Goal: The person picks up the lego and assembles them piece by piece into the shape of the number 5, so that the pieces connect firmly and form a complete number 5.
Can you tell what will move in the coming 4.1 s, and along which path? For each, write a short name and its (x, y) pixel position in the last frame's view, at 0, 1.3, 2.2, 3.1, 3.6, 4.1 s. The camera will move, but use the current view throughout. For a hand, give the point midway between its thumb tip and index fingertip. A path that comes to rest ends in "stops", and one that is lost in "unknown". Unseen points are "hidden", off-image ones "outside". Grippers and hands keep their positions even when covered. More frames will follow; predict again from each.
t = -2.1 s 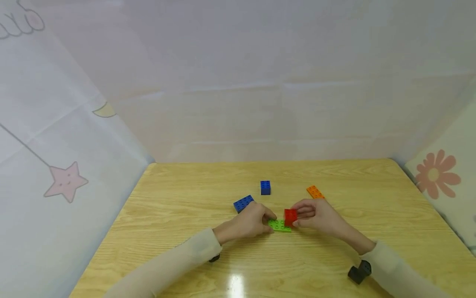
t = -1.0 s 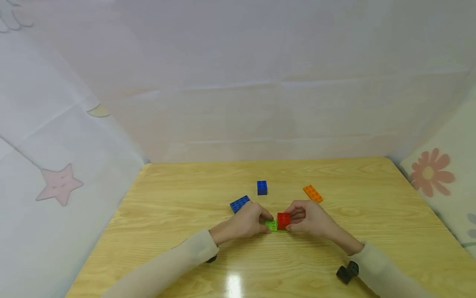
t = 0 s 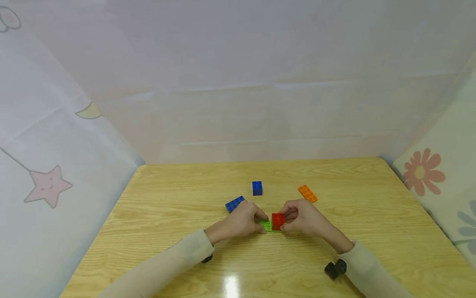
left hand: (262, 227) (263, 227) (263, 226) (262, 226) (260, 221) (244, 211)

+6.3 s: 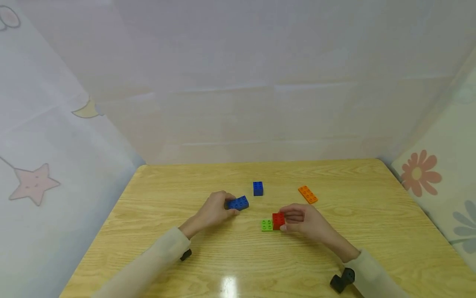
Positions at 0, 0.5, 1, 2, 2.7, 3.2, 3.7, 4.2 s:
long blue lego brick: (239, 204) (243, 204) (250, 204) (266, 212) (271, 215) stops
left hand: (232, 207) (236, 207) (243, 207) (259, 213) (264, 216) (265, 217) stops

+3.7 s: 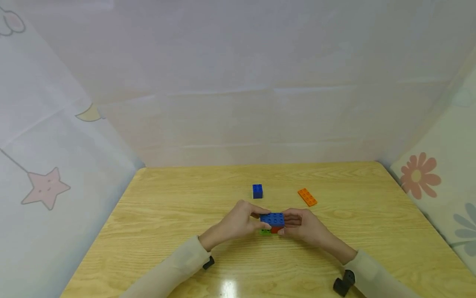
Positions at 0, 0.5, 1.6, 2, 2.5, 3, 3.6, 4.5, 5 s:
left hand: (266, 221) (266, 222) (266, 222) (266, 222) (265, 221) (267, 222) (267, 221) (267, 221) (262, 212)

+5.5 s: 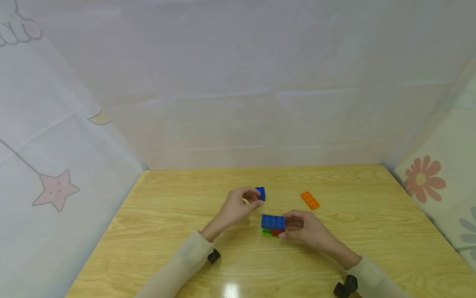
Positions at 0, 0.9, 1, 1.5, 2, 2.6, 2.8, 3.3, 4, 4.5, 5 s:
small square blue lego brick: (261, 194) (261, 194) (261, 194) (261, 193) (261, 193) (259, 193) (260, 193) (259, 193) (260, 194) (262, 199) (265, 206)
left hand: (256, 200) (253, 194) (253, 194) (254, 190) (254, 190) (253, 192) (253, 193) (252, 192) (252, 193) (255, 199) (258, 206)

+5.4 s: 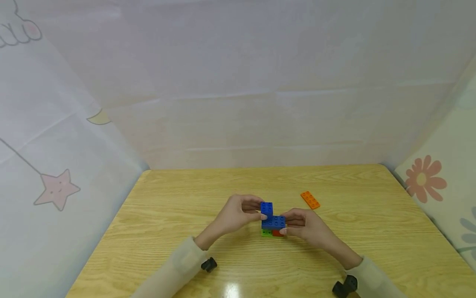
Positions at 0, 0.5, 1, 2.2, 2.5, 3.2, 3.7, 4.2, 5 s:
right hand: (274, 224) (274, 224) (273, 223) (273, 224) (273, 223) (273, 223) (273, 222) (273, 222) (283, 197)

